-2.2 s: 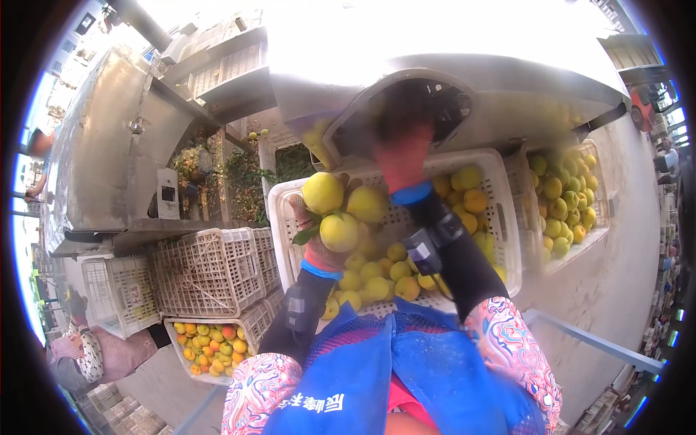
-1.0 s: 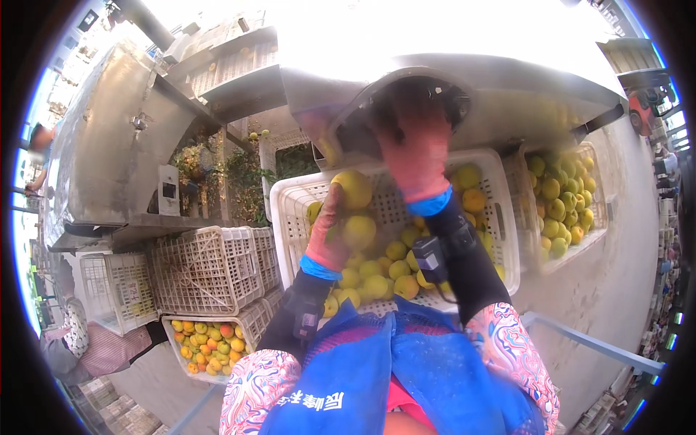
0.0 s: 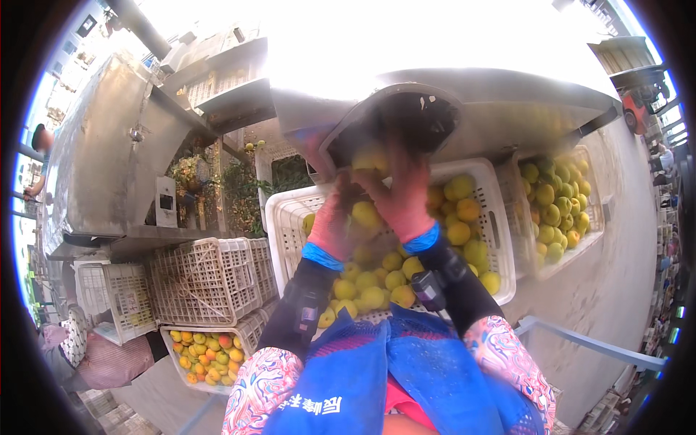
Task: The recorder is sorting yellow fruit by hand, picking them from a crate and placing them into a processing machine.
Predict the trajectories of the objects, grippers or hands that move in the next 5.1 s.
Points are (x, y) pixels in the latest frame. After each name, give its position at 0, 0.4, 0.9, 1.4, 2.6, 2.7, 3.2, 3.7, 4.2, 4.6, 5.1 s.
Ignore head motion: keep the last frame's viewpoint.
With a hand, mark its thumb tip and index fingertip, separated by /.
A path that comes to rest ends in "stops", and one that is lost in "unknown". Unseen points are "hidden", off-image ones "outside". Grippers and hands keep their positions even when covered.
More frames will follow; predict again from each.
yellow peach: hidden hidden hidden hidden hidden hidden hidden hidden (372, 214) (365, 215) (367, 165)
left hand: (362, 196)/(367, 182) (342, 185)/(366, 184) (373, 243)/(367, 227) (379, 244)/(360, 234) (311, 197)/(336, 180) (313, 194)/(340, 177) (333, 214)/(319, 208) (359, 230)/(349, 224) (376, 214)/(381, 197) (348, 207)/(367, 195) (353, 207)/(356, 201)
right hand: (361, 172)/(387, 130) (340, 231)/(355, 186) (354, 135)/(367, 103) (397, 269)/(398, 264) (344, 179)/(366, 137) (335, 220)/(351, 170) (373, 136)/(384, 108) (371, 230)/(373, 212) (374, 225)/(383, 197) (362, 237)/(375, 191) (355, 180)/(379, 139)

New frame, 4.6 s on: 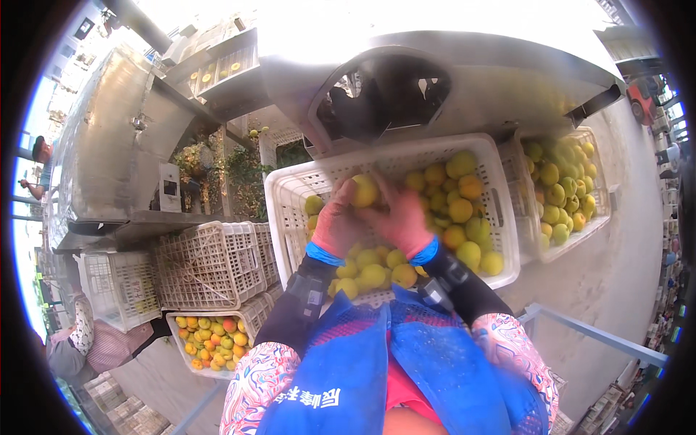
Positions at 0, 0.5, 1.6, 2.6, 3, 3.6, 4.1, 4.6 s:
yellow peach: (363, 190) (362, 138) hidden hidden hidden hidden hidden hidden
creased yellow peach: hidden hidden (349, 198) (333, 175) (360, 145) hidden hidden hidden
yellow-green peach: hidden hidden hidden hidden hidden hidden (347, 186) (330, 181)
yellow-green peach: hidden hidden hidden hidden hidden hidden (377, 182) (358, 137)
left hand: (345, 182)/(365, 171) (351, 184)/(355, 179) (335, 189)/(365, 181) (298, 163)/(347, 156) (362, 182)/(363, 178) (376, 220)/(364, 201) (321, 185)/(360, 178) (301, 177)/(342, 170)
right hand: (360, 212)/(372, 166) (350, 154)/(373, 112) (386, 222)/(379, 184) (344, 158)/(363, 103) (356, 161)/(372, 112) (394, 200)/(395, 198) (375, 204)/(386, 155) (347, 150)/(365, 109)

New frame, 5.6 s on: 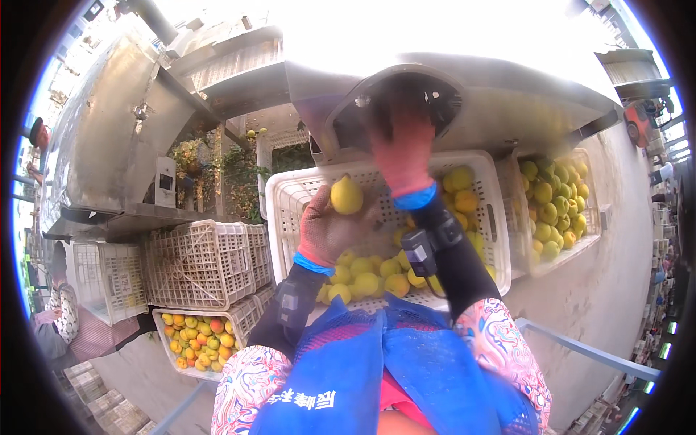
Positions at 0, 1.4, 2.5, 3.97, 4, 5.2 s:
orange-yellow peach: hidden hidden (344, 220) (388, 104) (386, 104) hidden
left hand: (321, 184)/(353, 176) (383, 291)/(385, 267) (321, 210)/(355, 190) (359, 209)/(352, 203) (361, 208)/(353, 202) (307, 183)/(353, 169)
right hand: (365, 123)/(386, 91) (399, 279)/(386, 250) (365, 227)/(388, 176) (373, 139)/(392, 120) (378, 135)/(393, 120) (372, 205)/(391, 162)

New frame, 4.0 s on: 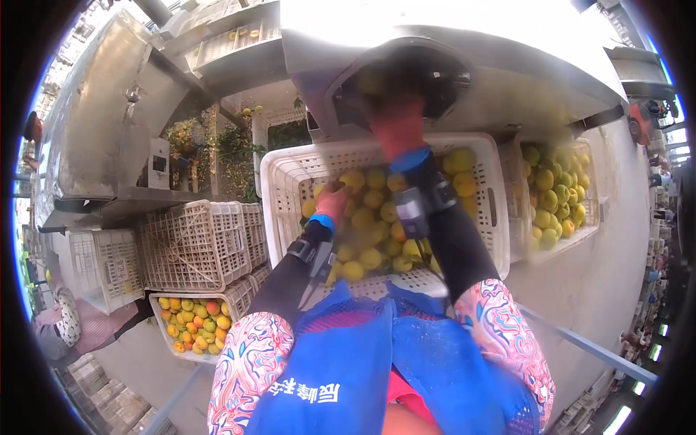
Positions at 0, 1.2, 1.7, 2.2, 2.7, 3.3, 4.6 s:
large creased yellow peach: hidden (326, 171) (332, 171) (349, 162) hidden hidden hidden
yellow-green peach: hidden hidden hidden hidden hidden (336, 179) (347, 156)
left hand: (351, 190)/(343, 184) (292, 168)/(339, 151) (299, 167)/(338, 153) (312, 160)/(344, 147) (346, 218)/(338, 198) (342, 183)/(359, 176) (321, 155)/(342, 144)
right hand: (364, 115)/(379, 99) (361, 188)/(378, 142) (362, 110)/(372, 91) (340, 186)/(371, 125) (368, 108)/(377, 88) (350, 194)/(364, 170) (336, 177)/(361, 124)

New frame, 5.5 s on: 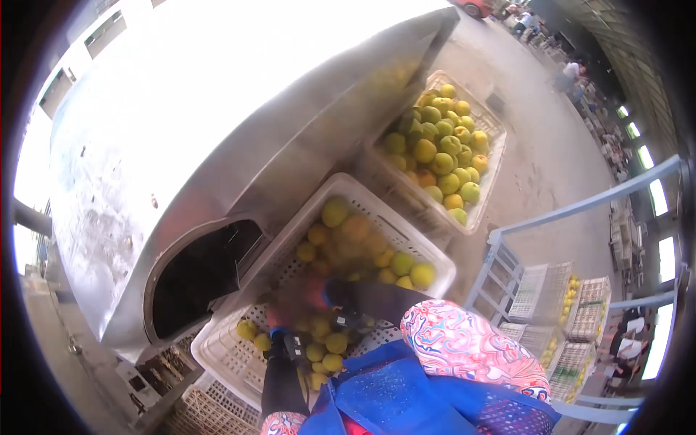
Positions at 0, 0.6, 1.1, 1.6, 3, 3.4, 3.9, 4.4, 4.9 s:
yellow-green peach: hidden (250, 325) (237, 331) (243, 333) hidden hidden hidden hidden hidden
yellow peach: hidden (277, 308) (230, 280) hidden hidden hidden hidden hidden hidden
yellow-green peach: hidden hidden hidden hidden hidden (266, 321) (258, 338) (229, 343) (221, 346)
large yellow peach: hidden hidden hidden hidden (305, 304) (292, 318) (290, 342) (268, 341) (249, 328)
orange-yellow peach: hidden hidden hidden hidden hidden hidden (290, 309) (250, 299) hidden
left hand: (297, 303)/(274, 295) (230, 343)/(252, 301) (228, 348)/(227, 315) (235, 354)/(221, 311) (316, 318)/(305, 299) (246, 322)/(271, 301) (230, 352)/(265, 311) (202, 360)/(236, 315) (201, 371)/(224, 313)
right hand: (317, 300)/(313, 296) (284, 329)/(268, 275) (225, 286)/(221, 242) (253, 353)/(224, 310) (345, 302)/(341, 298) (330, 302)/(327, 294) (299, 329)/(280, 284) (251, 322)/(243, 269) (210, 261)/(212, 233)

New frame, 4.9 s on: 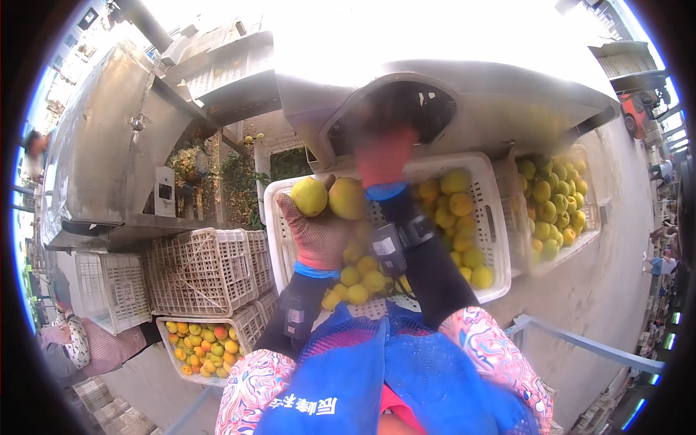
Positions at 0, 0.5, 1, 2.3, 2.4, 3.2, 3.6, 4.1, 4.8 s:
yellow-green peach: (309, 196) (321, 182) (334, 187) hidden hidden hidden hidden hidden hidden
large yellow peach: (347, 198) (362, 172) hidden hidden hidden hidden hidden hidden hidden
yellow-green peach: hidden hidden hidden hidden hidden (347, 235) (343, 233) (340, 231) (344, 197)
yellow peach: hidden hidden hidden hidden hidden (368, 207) (371, 164) hidden hidden
left hand: (272, 201)/(332, 174) (288, 180)/(339, 159) (312, 192)/(332, 173) (359, 225)/(336, 224) (355, 223)/(331, 224) (315, 195)/(354, 192) (320, 204)/(341, 182) (315, 188)/(346, 179) (324, 186)/(347, 176)
right hand: (355, 131)/(375, 112) (349, 192)/(379, 144) (355, 143)/(371, 117) (375, 230)/(378, 225) (370, 229)/(373, 224) (363, 224)/(371, 182) (359, 179)/(389, 139) (342, 206)/(350, 160) (358, 147)/(374, 115)

